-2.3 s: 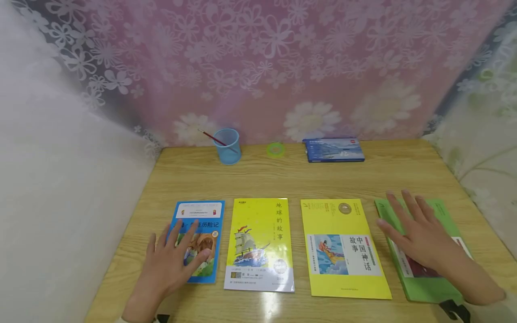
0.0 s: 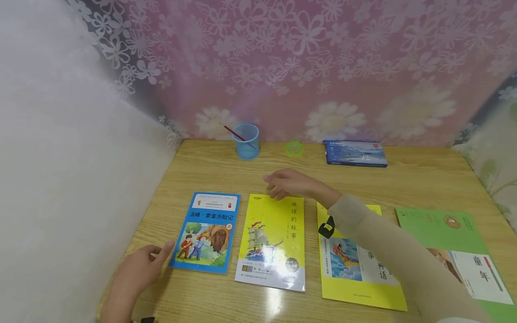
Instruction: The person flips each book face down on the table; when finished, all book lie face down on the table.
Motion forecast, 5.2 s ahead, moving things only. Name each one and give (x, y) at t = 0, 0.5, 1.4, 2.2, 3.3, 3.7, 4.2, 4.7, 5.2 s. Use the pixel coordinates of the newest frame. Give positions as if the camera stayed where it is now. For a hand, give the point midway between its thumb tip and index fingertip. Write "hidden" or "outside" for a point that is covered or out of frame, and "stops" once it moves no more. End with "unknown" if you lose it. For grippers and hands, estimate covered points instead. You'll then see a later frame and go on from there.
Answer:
blue book: (209, 231) (209, 231) (209, 231) (209, 231) (204, 221) (198, 214) (195, 208) (206, 212) (210, 217)
left hand: (174, 247) (176, 248) (187, 253) (184, 258) (176, 248) (169, 240) (167, 234) (174, 240) (184, 246)
right hand: (270, 180) (251, 184) (239, 198) (241, 200) (242, 194) (239, 186) (238, 174) (237, 176) (237, 180)

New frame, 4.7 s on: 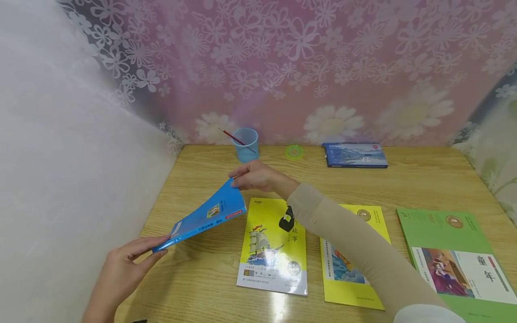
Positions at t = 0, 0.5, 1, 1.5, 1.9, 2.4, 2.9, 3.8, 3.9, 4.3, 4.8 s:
blue book: (206, 216) (210, 221) (216, 228) (217, 232) (219, 235) (219, 238) (219, 240) (221, 239) (221, 240) (220, 239) (216, 238)
left hand: (174, 245) (185, 251) (195, 261) (201, 269) (207, 271) (213, 272) (213, 263) (206, 234) (206, 237) (207, 245) (209, 254)
right hand: (236, 180) (236, 184) (238, 191) (241, 194) (240, 198) (235, 206) (238, 211) (257, 239) (257, 239) (256, 236) (254, 227)

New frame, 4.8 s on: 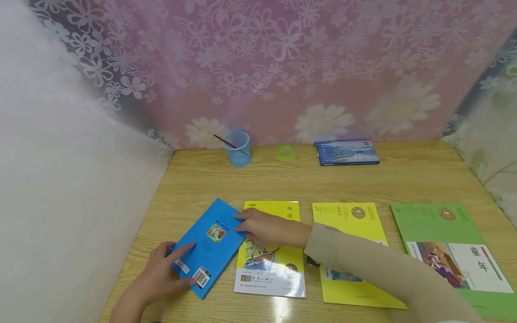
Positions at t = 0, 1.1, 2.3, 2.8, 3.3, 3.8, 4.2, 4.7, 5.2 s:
left hand: (202, 262) (206, 268) (207, 267) (228, 262) (246, 273) (249, 280) (249, 278) (249, 277) (245, 268)
right hand: (246, 232) (232, 226) (237, 224) (264, 211) (295, 198) (302, 208) (297, 211) (296, 208) (298, 207)

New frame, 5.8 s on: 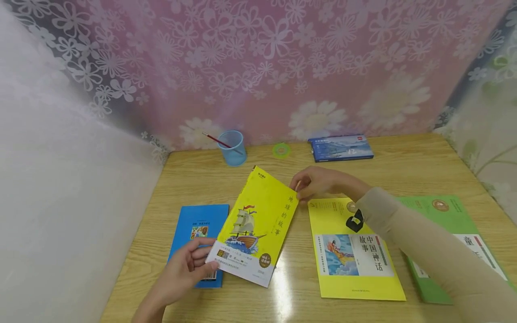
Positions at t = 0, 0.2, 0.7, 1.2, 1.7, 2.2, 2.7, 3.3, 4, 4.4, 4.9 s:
yellow book with sailing ship cover: (256, 225) (255, 221) (252, 212) (266, 218) (269, 222) (265, 226) (266, 231) (267, 233) stops
left hand: (225, 251) (222, 247) (217, 243) (223, 249) (234, 263) (244, 273) (248, 282) (252, 285) (255, 286) (244, 262) (233, 236)
right hand: (299, 197) (300, 194) (296, 181) (295, 180) (292, 179) (288, 185) (289, 190) (288, 192) (285, 201) (286, 207) (301, 232)

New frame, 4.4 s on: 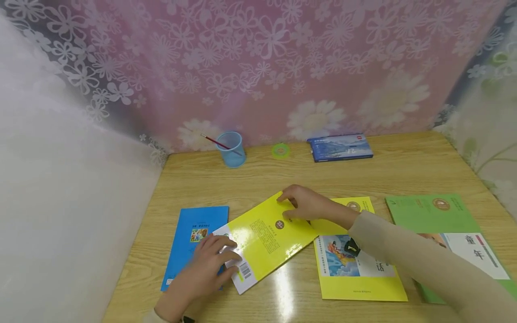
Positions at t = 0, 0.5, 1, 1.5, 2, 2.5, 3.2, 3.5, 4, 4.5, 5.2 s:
left hand: (244, 264) (232, 237) (233, 239) (236, 247) (237, 254) (244, 268) (255, 280) (255, 280) (256, 280) (261, 266) (317, 272)
right hand: (286, 208) (301, 233) (303, 237) (300, 233) (295, 228) (288, 223) (283, 223) (283, 223) (283, 223) (306, 210) (352, 200)

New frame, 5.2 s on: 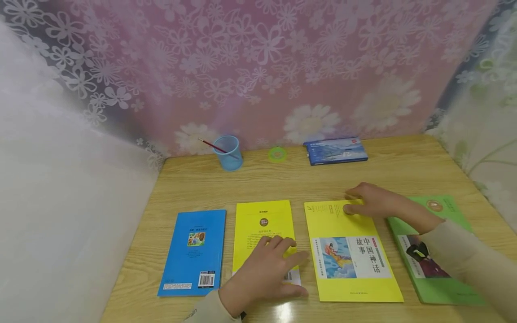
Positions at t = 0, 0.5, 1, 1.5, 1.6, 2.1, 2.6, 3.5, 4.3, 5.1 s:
yellow Chinese mythology book: (350, 249) (350, 249) (350, 248) (347, 247) (347, 246) (344, 238) (339, 217) (353, 218) (342, 221) (333, 231)
left hand: (314, 273) (334, 289) (335, 283) (324, 270) (324, 273) (319, 266) (312, 247) (311, 248) (311, 257) (317, 273)
right hand: (347, 202) (355, 205) (357, 213) (357, 208) (361, 207) (365, 201) (377, 184) (376, 176) (366, 180) (357, 192)

